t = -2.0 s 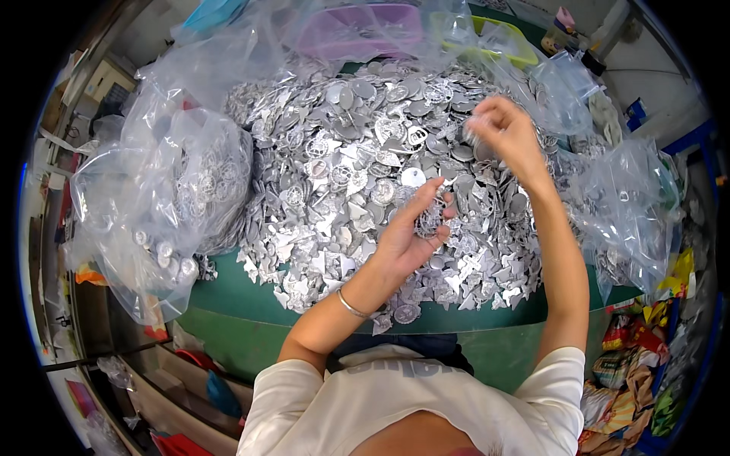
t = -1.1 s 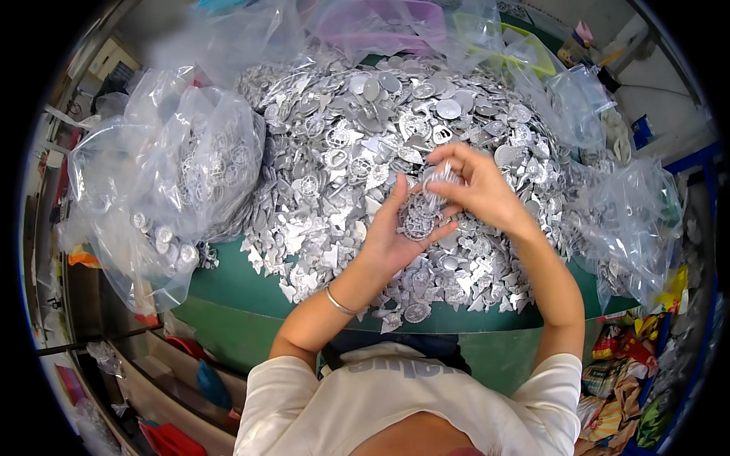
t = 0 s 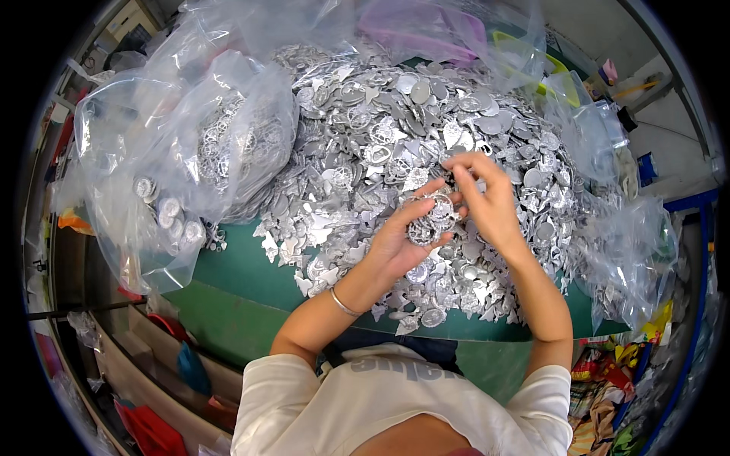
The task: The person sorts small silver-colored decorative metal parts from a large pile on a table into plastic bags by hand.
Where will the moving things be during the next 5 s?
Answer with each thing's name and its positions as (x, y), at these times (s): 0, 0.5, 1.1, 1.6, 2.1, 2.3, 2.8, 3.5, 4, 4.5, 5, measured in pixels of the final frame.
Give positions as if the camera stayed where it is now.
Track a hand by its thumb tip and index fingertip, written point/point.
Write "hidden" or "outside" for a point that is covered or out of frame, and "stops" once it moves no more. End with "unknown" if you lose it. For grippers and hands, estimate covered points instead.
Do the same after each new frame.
bunch of round openwork silver parts: (431, 219) (429, 223) (438, 237) (452, 279) (456, 285) (462, 292) (440, 284) (361, 207) (369, 218) (381, 231) (386, 237)
small stack of round openwork silver pendants: (452, 177) (423, 120) (423, 157) (416, 170) (412, 173) (406, 222) (413, 199) hidden hidden hidden hidden
left hand: (428, 193)/(439, 181) (429, 202)/(439, 192) (445, 224)/(460, 212) (467, 286)/(486, 282) (472, 296)/(492, 291) (475, 306)/(493, 303) (464, 278)/(485, 272) (350, 180)/(379, 168) (359, 197)/(386, 182) (379, 215)/(405, 200) (386, 222)/(411, 209)
right hand: (453, 178)/(446, 168) (429, 132)/(419, 107) (420, 157)/(421, 157) (410, 173)/(416, 165) (410, 186)/(413, 172) (412, 233)/(405, 212) (414, 209)/(413, 192) (378, 139)/(385, 130) (372, 126)/(365, 105) (379, 122)/(366, 109) (382, 96)/(384, 88)

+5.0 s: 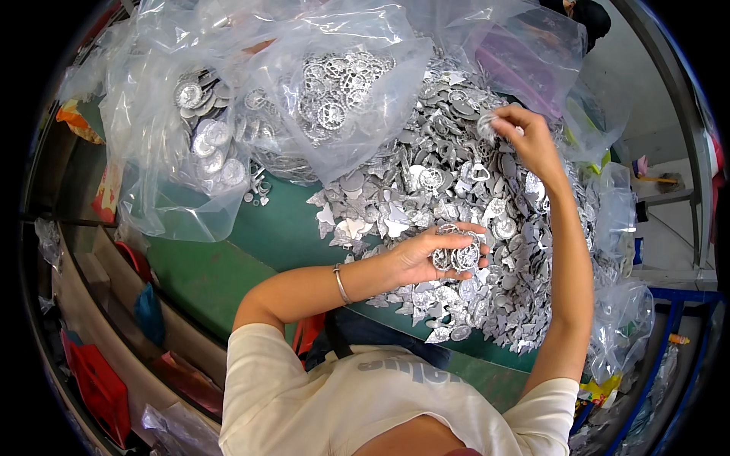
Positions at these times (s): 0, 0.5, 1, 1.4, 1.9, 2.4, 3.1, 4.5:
bunch of round openwork silver parts: (456, 251) (457, 255) (458, 257) (453, 248) (453, 248) (453, 249) (451, 248) (337, 78)
small stack of round openwork silver pendants: (488, 125) (480, 150) (453, 190) (470, 227) hidden hidden hidden hidden
small silver metal scrap: hidden hidden hidden hidden hidden (512, 146) (496, 212) (500, 293)
left hand: (467, 239)/(483, 232) (472, 244)/(483, 237) (470, 248)/(483, 238) (451, 207)/(478, 219) (460, 223)/(478, 221) (462, 225)/(479, 221) (460, 223)/(477, 221) (338, 31)/(341, 37)
right hand: (492, 123)/(492, 115) (475, 163)/(473, 137) (447, 196)/(450, 184) (468, 238)/(460, 216) (486, 153)/(489, 147) (518, 140)/(513, 141) (508, 207)/(509, 189) (507, 297)/(506, 282)

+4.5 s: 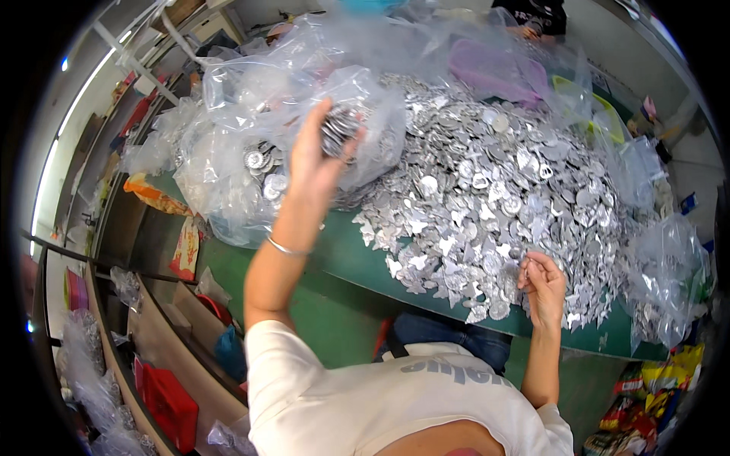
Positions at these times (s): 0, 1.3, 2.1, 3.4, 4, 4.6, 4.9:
small silver metal scrap: (524, 263) (615, 326) hidden hidden hidden hidden hidden
left hand: (327, 103)/(333, 105) (457, 210)/(468, 200) (524, 230)/(542, 210) (464, 271)/(473, 252) (470, 281)/(482, 267) (491, 319)/(505, 299) (478, 318)/(489, 302)
right hand: (530, 264)/(527, 252) (621, 325)/(623, 327) (532, 266)/(543, 237) (580, 265)/(583, 253) (540, 272)/(540, 272) (555, 276)/(557, 270) (530, 294)/(540, 289)

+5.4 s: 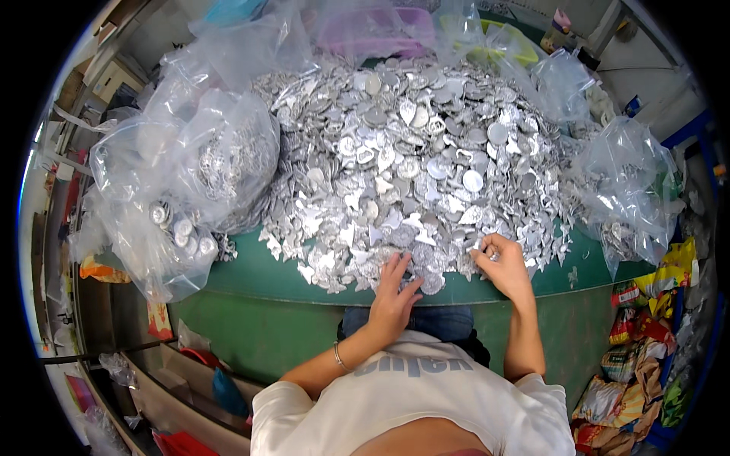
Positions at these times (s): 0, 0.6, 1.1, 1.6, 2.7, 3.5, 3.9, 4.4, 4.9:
small silver metal charm: (488, 252) outside hidden hidden hidden hidden hidden hidden hidden
leaf-shaped silver pendant: hidden hidden hidden hidden hidden hidden hidden (457, 233) (449, 265)
left hand: (415, 295)/(421, 281) (419, 298)/(423, 285) (423, 300)/(425, 286) (421, 296)/(422, 283) (393, 291)/(389, 278) (380, 279)/(376, 264) (408, 300)/(405, 282) (395, 297)/(394, 285) (411, 296)/(412, 286)
right hand: (473, 252)/(482, 252) outside/(449, 1) (484, 47)/(480, 45) (439, 57)/(440, 32) (441, 243)/(445, 225) (424, 226)/(428, 219) (459, 215)/(466, 204) (449, 237)/(445, 217) (448, 265)/(445, 230)

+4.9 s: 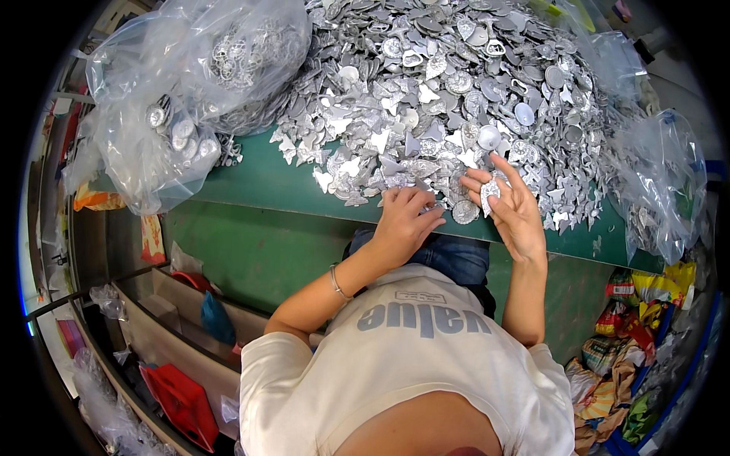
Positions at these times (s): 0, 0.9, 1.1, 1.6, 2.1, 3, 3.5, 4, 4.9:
bunch of leaf-shaped silver parts: hidden (409, 168) (402, 180) (403, 198) (403, 225) (390, 230) (386, 235) (356, 246) (343, 228)
leaf-shaped silver pendant: (490, 195) (485, 135) (483, 137) (471, 140) hidden hidden hidden hidden hidden
left hand: (438, 224)/(442, 212) (420, 169)/(424, 166) (413, 180)/(416, 169) (410, 200)/(421, 180) (404, 203)/(412, 192) (376, 202)/(400, 212) (365, 203)/(398, 205) (344, 213)/(354, 246) (335, 200)/(355, 212)
right hand: (491, 194)/(490, 156) (474, 138)/(489, 125) (467, 139)/(486, 123) (459, 160)/(472, 158) (429, 176)/(430, 158) (450, 236)/(456, 188) (477, 195)/(498, 151) (342, 141)/(332, 104) (416, 149)/(417, 130)

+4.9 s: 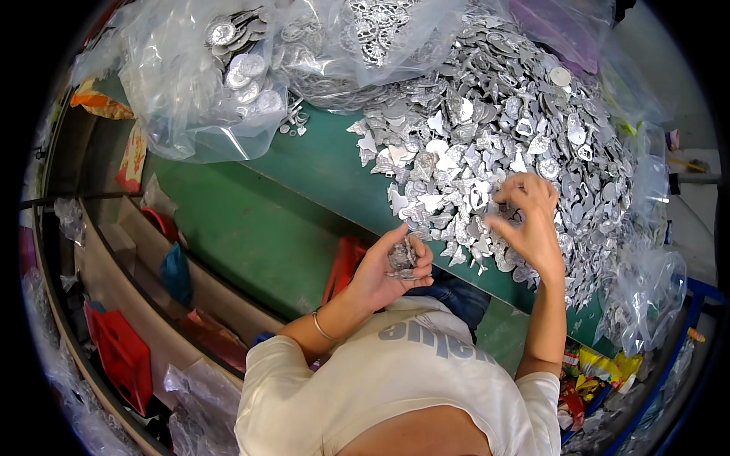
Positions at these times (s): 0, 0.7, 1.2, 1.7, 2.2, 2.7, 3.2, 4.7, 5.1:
bunch of leaf-shaped silver parts: (401, 258) (431, 238) (427, 214) (422, 188) (417, 162) (432, 201) (447, 213) (455, 222) (453, 224)
leaf-shaped silver pendant: hidden hidden (470, 143) (469, 143) (539, 166) hidden hidden hidden hidden
leaf-shaped silver pendant: hidden hidden hidden hidden hidden hidden (517, 208) (518, 241) (519, 243)
left hand: (401, 225)/(422, 248) (420, 212)/(447, 203) (415, 176)/(426, 157) (406, 156)/(420, 148) (423, 155)/(432, 141) (414, 173)/(453, 168) (440, 194)/(457, 194) (463, 209)/(461, 206) (470, 222)/(465, 211)
right hand: (494, 211)/(504, 195) (462, 207)/(466, 203) (490, 144)/(491, 138) (475, 144)/(483, 140) (549, 174)/(539, 154) (533, 190)/(534, 181) (515, 210)/(520, 199) (512, 249)/(516, 213) (519, 239)/(510, 226)

